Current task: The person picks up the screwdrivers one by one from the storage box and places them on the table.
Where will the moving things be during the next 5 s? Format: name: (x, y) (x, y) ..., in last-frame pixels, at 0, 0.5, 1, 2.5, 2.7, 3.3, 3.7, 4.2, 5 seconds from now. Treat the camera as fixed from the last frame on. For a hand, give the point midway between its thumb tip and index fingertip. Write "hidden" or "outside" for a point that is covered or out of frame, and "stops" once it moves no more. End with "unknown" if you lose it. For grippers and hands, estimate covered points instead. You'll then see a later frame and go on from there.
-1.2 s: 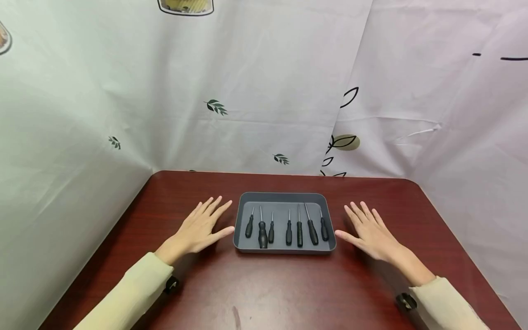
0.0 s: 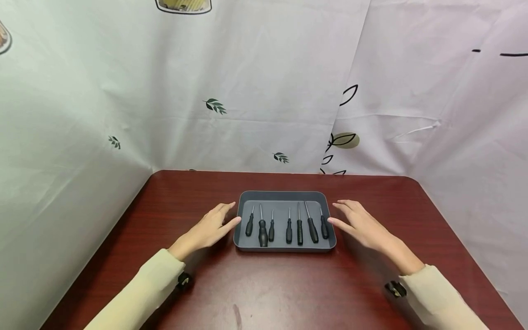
right hand: (330, 213) (324, 212) (318, 212) (285, 223) (283, 224) (280, 225) stops

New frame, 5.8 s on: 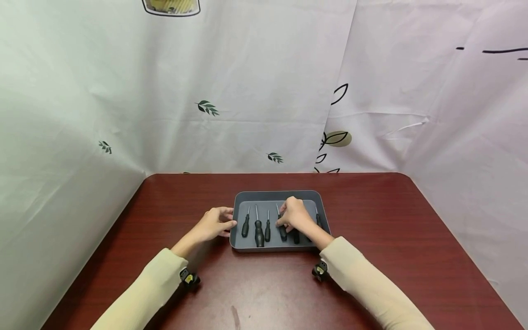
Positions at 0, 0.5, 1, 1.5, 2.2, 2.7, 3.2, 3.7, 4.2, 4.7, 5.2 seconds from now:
black-handled screwdriver: (281, 225) (281, 223) (287, 219) (297, 214) (313, 212) (326, 211) (336, 214) (338, 218) (338, 221) stops
right hand: (274, 220) (275, 219) (281, 216) (292, 212) (308, 208) (321, 208) (332, 211) (334, 215) (334, 219) stops

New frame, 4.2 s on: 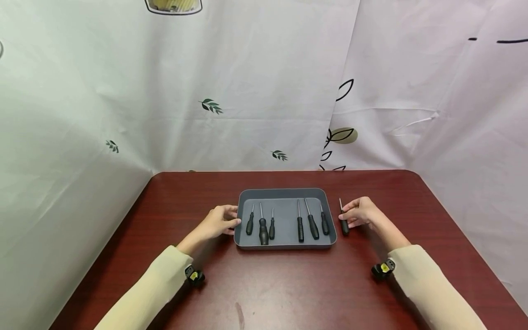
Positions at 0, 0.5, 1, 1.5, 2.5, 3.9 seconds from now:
right hand: (339, 217) (339, 219) (339, 219) (341, 216) (330, 203) (284, 218)

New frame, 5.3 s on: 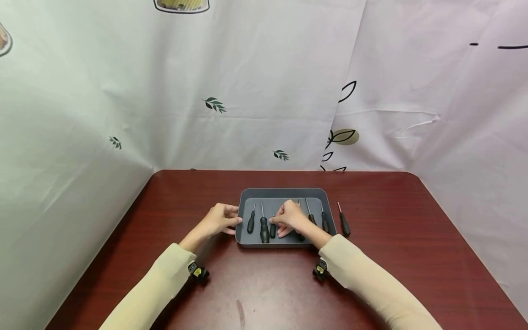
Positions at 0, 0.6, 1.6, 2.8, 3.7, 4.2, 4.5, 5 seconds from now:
small black-handled screwdriver: (273, 225) (273, 225) (275, 226) (279, 223) (292, 215) (302, 212) (309, 210) (321, 208)
right hand: (268, 225) (268, 225) (269, 226) (273, 222) (287, 214) (297, 211) (304, 209) (317, 207)

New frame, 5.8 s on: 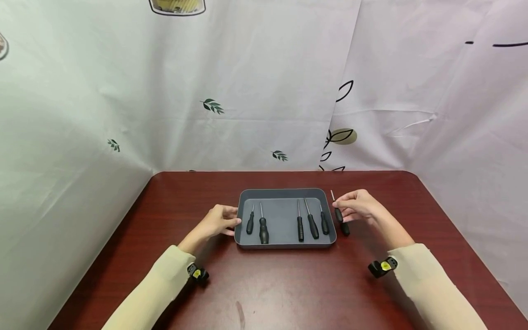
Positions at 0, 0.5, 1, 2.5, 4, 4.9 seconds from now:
small black-handled screwdriver: (337, 209) (345, 213) (352, 217) stops
right hand: (332, 207) (340, 211) (347, 214) (348, 217) (349, 214) (336, 206)

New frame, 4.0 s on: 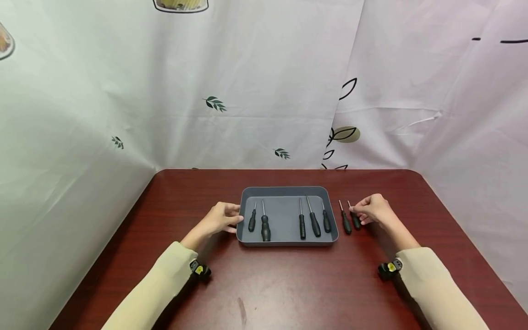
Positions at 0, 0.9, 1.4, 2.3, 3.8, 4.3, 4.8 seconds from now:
right hand: (351, 212) (338, 204) (328, 204) (312, 207) (284, 217) (276, 220) (272, 220)

